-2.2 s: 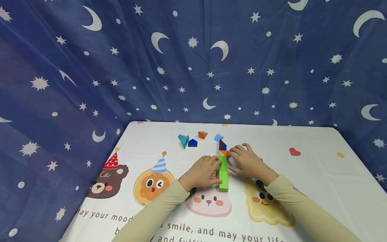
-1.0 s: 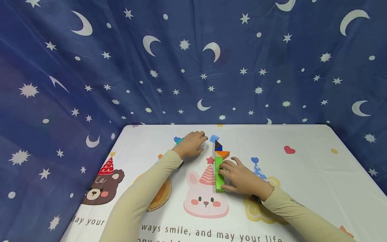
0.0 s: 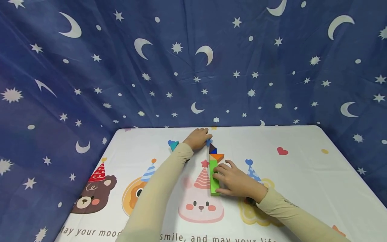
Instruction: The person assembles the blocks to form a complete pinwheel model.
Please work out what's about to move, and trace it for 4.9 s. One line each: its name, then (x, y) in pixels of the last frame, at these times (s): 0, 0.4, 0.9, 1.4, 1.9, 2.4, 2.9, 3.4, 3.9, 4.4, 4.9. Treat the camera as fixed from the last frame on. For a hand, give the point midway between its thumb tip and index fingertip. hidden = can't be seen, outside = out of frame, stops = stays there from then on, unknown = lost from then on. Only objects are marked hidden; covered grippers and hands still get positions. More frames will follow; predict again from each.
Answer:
light blue triangle block: (209, 141) (202, 146) (198, 146) (200, 145) (203, 146) (202, 148) (203, 152) (205, 152) stops
left hand: (208, 140) (201, 143) (197, 144) (199, 143) (203, 143) (201, 148) (202, 152) (204, 154) stops

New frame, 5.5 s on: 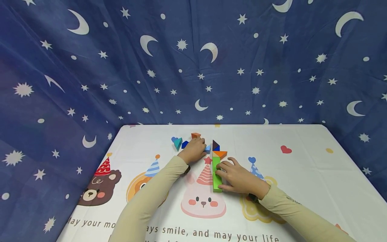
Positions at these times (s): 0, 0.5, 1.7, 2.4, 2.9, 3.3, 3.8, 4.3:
left hand: (205, 151) (206, 146) (208, 146) (205, 143) (194, 135) (193, 134) (195, 133) (198, 137)

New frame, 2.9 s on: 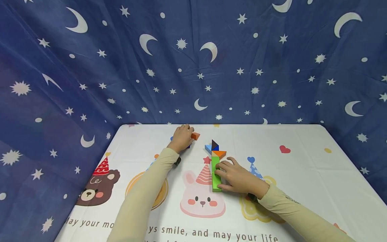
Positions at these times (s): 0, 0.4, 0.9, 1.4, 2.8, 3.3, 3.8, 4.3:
orange triangle block: (195, 136) (196, 136) (196, 136) (201, 138) (196, 151) (202, 150) (205, 150) (206, 150)
left hand: (193, 135) (193, 134) (194, 133) (197, 137) (193, 150) (199, 150) (202, 149) (205, 148)

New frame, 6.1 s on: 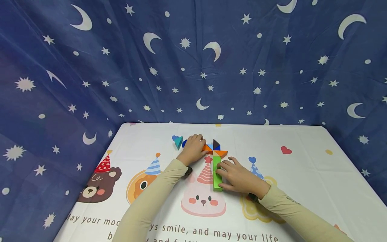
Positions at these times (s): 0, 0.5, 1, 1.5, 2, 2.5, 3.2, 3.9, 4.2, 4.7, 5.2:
dark blue triangle block: (184, 144) (184, 144) (186, 144) (188, 144) (188, 145) (191, 153) (191, 152) (201, 156) stops
left hand: (206, 147) (206, 147) (204, 147) (188, 143) (186, 143) (188, 150) (189, 151) (199, 155) (200, 154) (197, 155) (180, 141)

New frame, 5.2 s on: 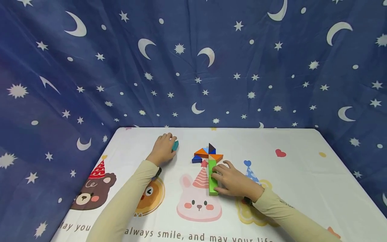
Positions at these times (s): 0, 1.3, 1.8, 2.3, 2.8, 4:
teal triangle block: (175, 146) (186, 167) (196, 165) (200, 164) (199, 164) (205, 162)
left hand: (175, 145) (186, 169) (195, 169) (201, 166) (197, 163) (204, 161)

